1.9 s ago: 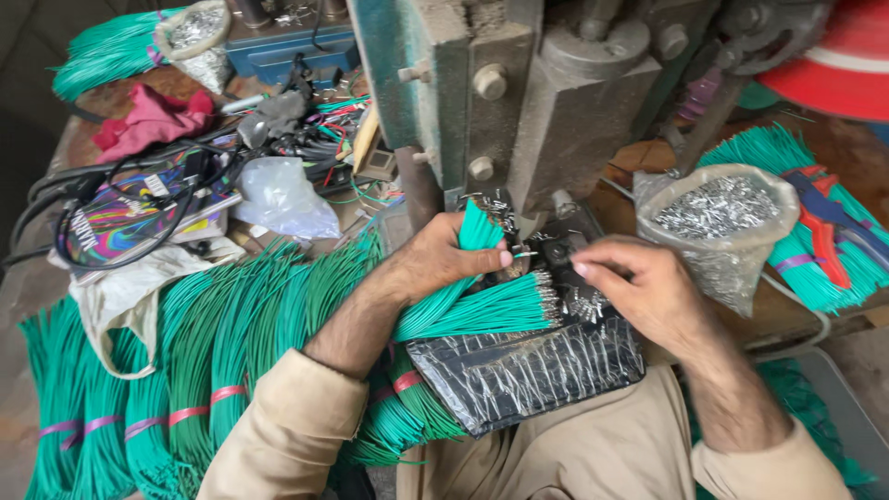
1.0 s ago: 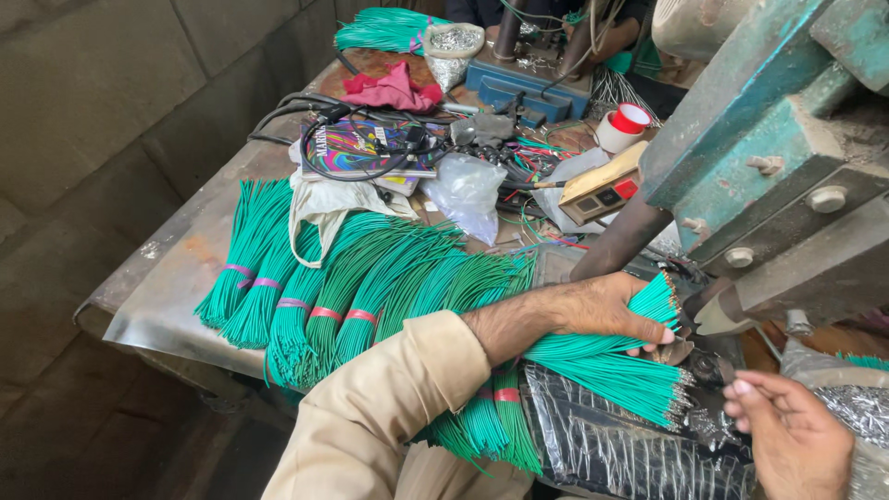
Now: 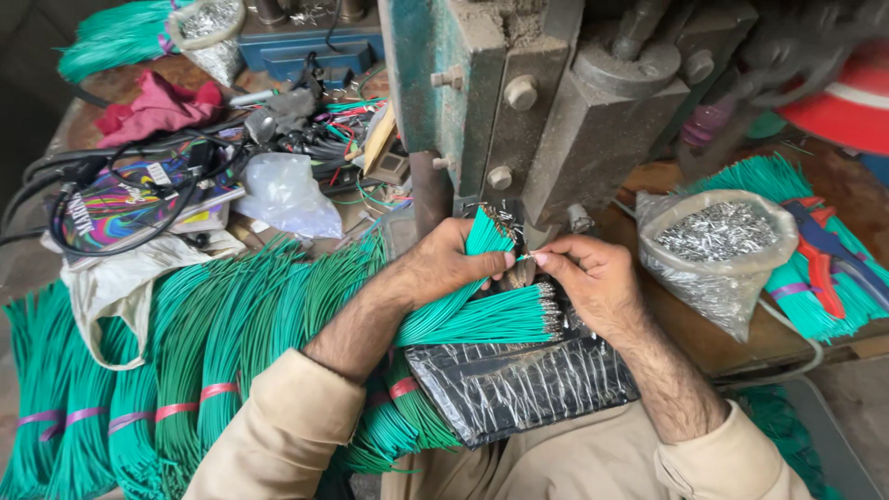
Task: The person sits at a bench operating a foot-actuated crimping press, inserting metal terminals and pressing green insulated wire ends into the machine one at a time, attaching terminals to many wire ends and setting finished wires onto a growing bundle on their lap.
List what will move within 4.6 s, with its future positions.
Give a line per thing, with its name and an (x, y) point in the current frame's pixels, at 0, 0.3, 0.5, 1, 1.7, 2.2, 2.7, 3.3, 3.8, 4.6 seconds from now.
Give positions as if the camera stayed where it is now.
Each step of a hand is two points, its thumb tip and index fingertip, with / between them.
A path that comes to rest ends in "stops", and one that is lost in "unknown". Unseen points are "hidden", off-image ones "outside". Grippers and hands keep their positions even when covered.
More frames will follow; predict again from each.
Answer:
right hand: (537, 255)/(531, 253) (541, 261)/(533, 252) (574, 285)/(574, 277) (580, 313)/(585, 303) (545, 258)/(540, 250) (535, 258)/(530, 251) (530, 253)/(528, 251) (537, 246)/(531, 241) (530, 253)/(527, 247) (585, 302)/(597, 297)

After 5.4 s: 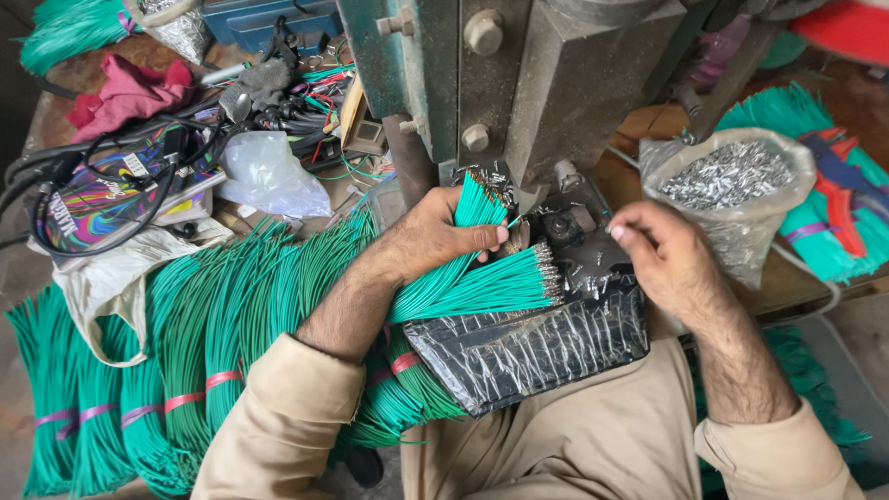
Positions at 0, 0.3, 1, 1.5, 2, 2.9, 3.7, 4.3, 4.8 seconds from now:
right hand: (616, 232)/(612, 227) (542, 218)/(537, 209) (522, 221)/(518, 216) (599, 261)/(598, 246) (530, 216)/(524, 210) (594, 287)/(593, 269) (538, 215)/(531, 207) (524, 214)/(518, 207) (531, 209)/(523, 201)

